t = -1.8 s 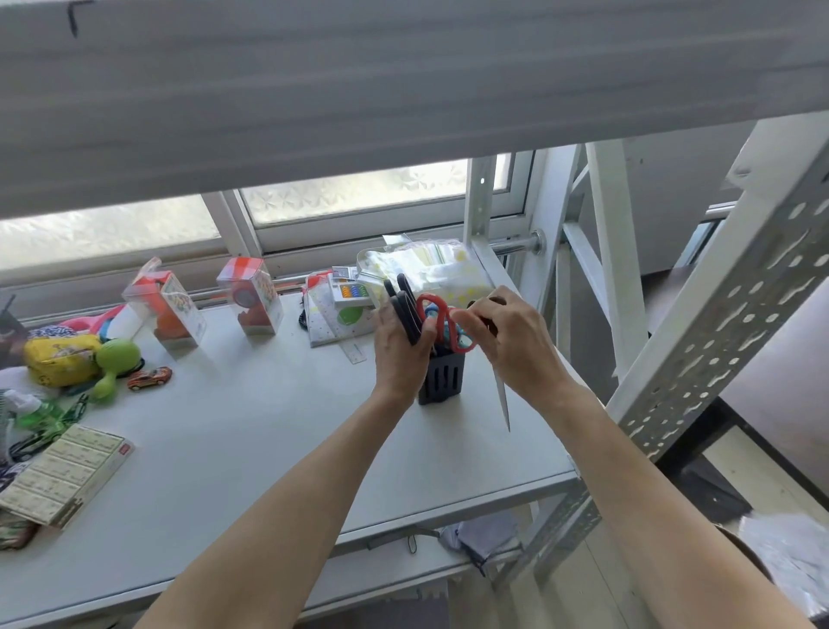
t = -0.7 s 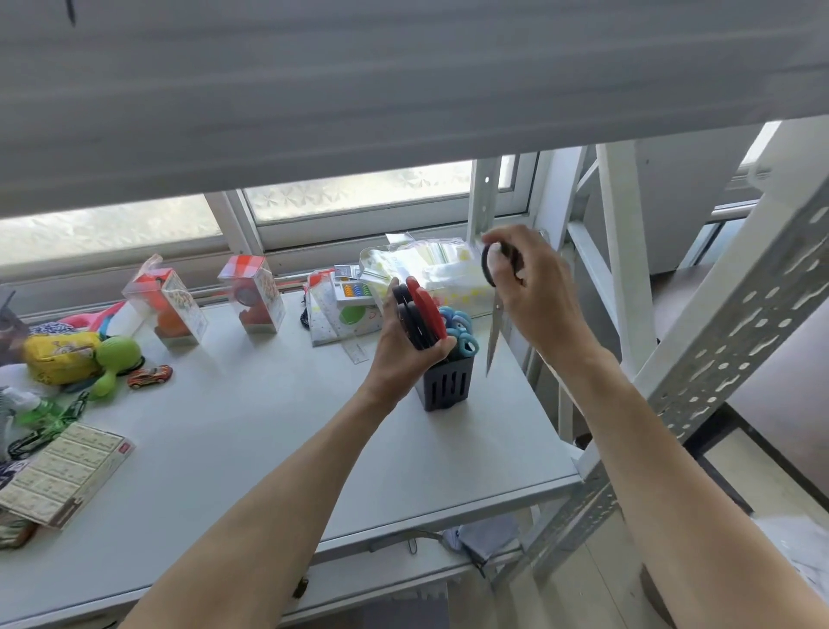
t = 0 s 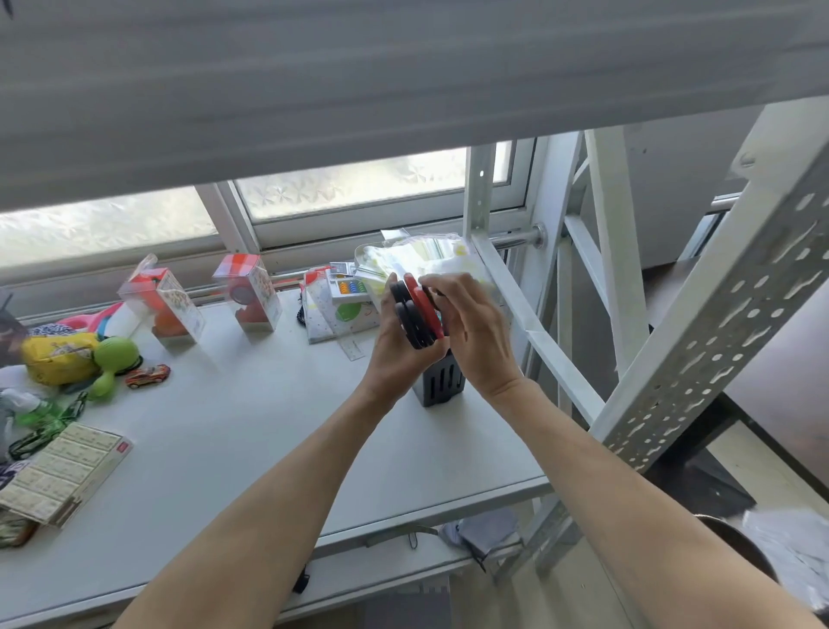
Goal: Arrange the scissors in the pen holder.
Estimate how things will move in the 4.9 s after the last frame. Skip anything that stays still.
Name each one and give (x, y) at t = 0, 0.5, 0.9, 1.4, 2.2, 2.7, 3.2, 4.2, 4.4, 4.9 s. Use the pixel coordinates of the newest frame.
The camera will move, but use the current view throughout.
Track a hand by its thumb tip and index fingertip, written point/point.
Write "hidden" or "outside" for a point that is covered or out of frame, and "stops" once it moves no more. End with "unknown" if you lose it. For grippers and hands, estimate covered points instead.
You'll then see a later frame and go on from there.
red-handled scissors: (422, 306) (421, 307) (422, 302) (417, 310) (418, 312) (418, 311) (417, 313) (419, 311) (419, 312) (433, 323)
blue-handled scissors: (450, 327) (450, 327) (450, 327) (450, 327) (453, 325) (447, 316) (448, 321) (455, 315) (449, 316) (442, 312)
left hand: (442, 344)/(410, 302) (444, 339)/(408, 297) (438, 341)/(400, 278) (463, 349)/(428, 309) (463, 349)/(428, 312) (458, 353)/(429, 314) (450, 356)/(429, 317) (454, 355)/(436, 319) (453, 356)/(440, 324) (459, 353)/(435, 312)
right hand: (434, 296)/(426, 282) (447, 310)/(431, 286) (451, 300)/(439, 278) (468, 292)/(447, 293) (448, 344)/(430, 297) (437, 332)/(440, 298) (460, 352)/(418, 302) (442, 331)/(434, 322) (435, 326)/(443, 316) (440, 316)/(456, 314)

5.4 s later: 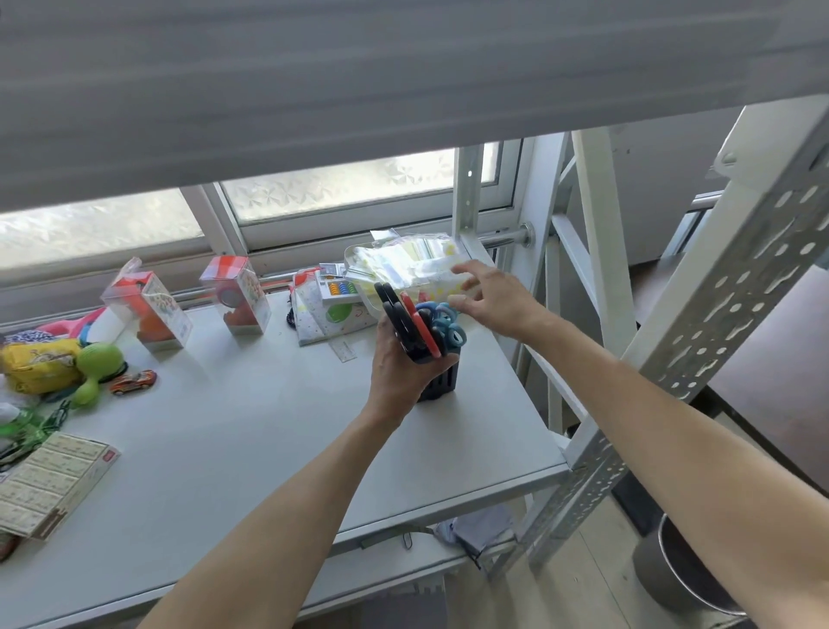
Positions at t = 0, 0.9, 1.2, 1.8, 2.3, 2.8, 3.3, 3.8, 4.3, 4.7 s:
red-handled scissors: (421, 327) (418, 322) (416, 321) (417, 319) (412, 308) (410, 304) (401, 309) stops
bunch of large black scissors: (400, 322) (400, 319) (397, 317) (398, 314) (396, 312) (394, 305) (385, 310) stops
black slotted pen holder: (439, 377) (439, 377) (439, 377) (439, 377) (439, 377) (439, 377) (439, 377) (429, 372) (422, 366) (421, 366)
left hand: (458, 357)/(421, 311) (453, 346)/(413, 309) (450, 349)/(414, 308) (452, 355)/(425, 314) (452, 351)/(417, 308) (431, 336)/(408, 280) (426, 362)/(358, 276) (416, 382)/(403, 343) (404, 375)/(393, 342) (405, 390)/(389, 346)
right hand: (446, 299)/(453, 276) (424, 302)/(452, 316) (428, 303)/(428, 294) (448, 353)/(425, 306) (444, 350)/(426, 301) (437, 345)/(420, 297) (432, 357)/(445, 292) (439, 383)/(434, 363) (432, 375)/(430, 353) (430, 378)/(432, 359)

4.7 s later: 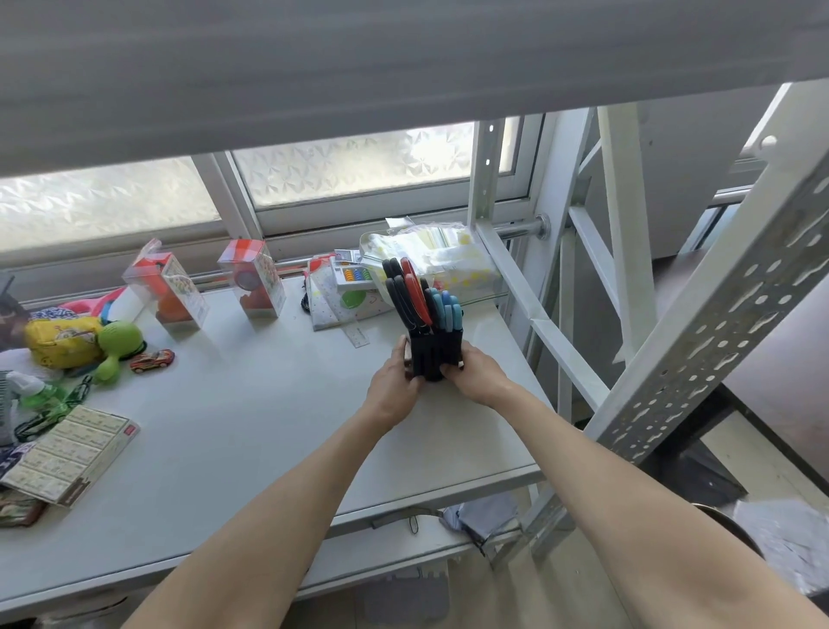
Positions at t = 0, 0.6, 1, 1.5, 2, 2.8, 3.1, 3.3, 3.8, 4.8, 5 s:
small black S-hook: (398, 408) (398, 408) (398, 408) (398, 408) (398, 402) (371, 362) (377, 347) (380, 342) (375, 324) (393, 339) (397, 338)
left hand: (418, 376)/(403, 333) (408, 405)/(399, 345) (404, 410)/(394, 349) (406, 407)/(400, 376) (390, 393)/(392, 392) (373, 370)/(382, 357) (390, 355)/(387, 356) (388, 349)/(392, 349) (389, 328)/(392, 325) (402, 340)/(402, 339) (402, 338)/(405, 335)
right hand: (443, 365)/(445, 346) (446, 369)/(454, 339) (452, 374)/(466, 349) (455, 394)/(458, 396) (443, 362)/(470, 308) (436, 370)/(442, 337) (433, 368)/(441, 338) (432, 369)/(440, 341) (432, 364)/(445, 328) (429, 360)/(440, 303) (431, 359)/(443, 303)

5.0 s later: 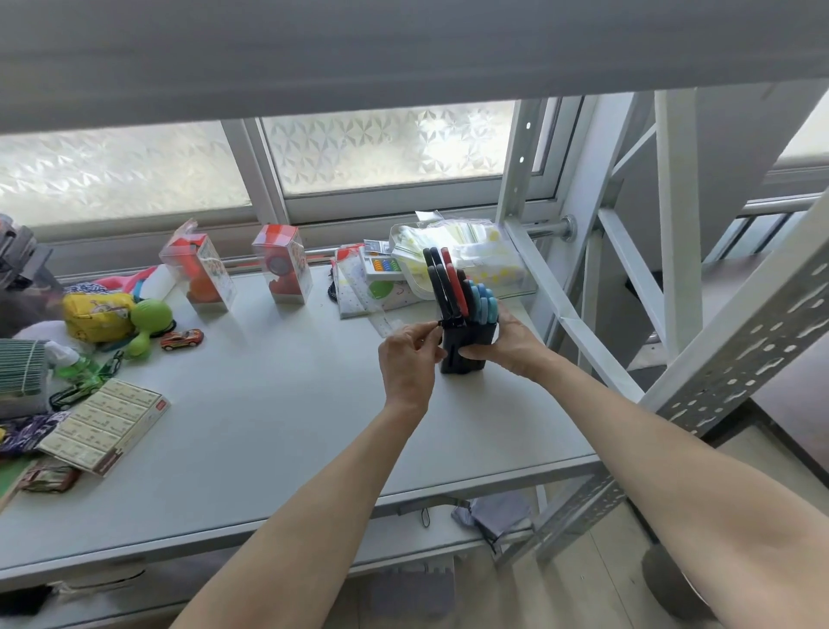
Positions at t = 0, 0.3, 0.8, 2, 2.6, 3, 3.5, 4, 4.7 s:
left hand: (435, 328)/(437, 325) (434, 328)/(436, 326) (437, 332)/(434, 330) (436, 332)/(439, 298) (437, 339)/(438, 290) (451, 330)/(428, 230) (461, 309)/(433, 227) (460, 324)/(438, 244) (460, 307)/(436, 252)
right hand: (462, 351)/(475, 296) (464, 352)/(479, 300) (464, 353)/(474, 302) (465, 350)/(470, 302) (464, 356)/(467, 299) (447, 334)/(460, 258) (449, 328)/(457, 258) (448, 332)/(446, 263) (455, 317)/(451, 279)

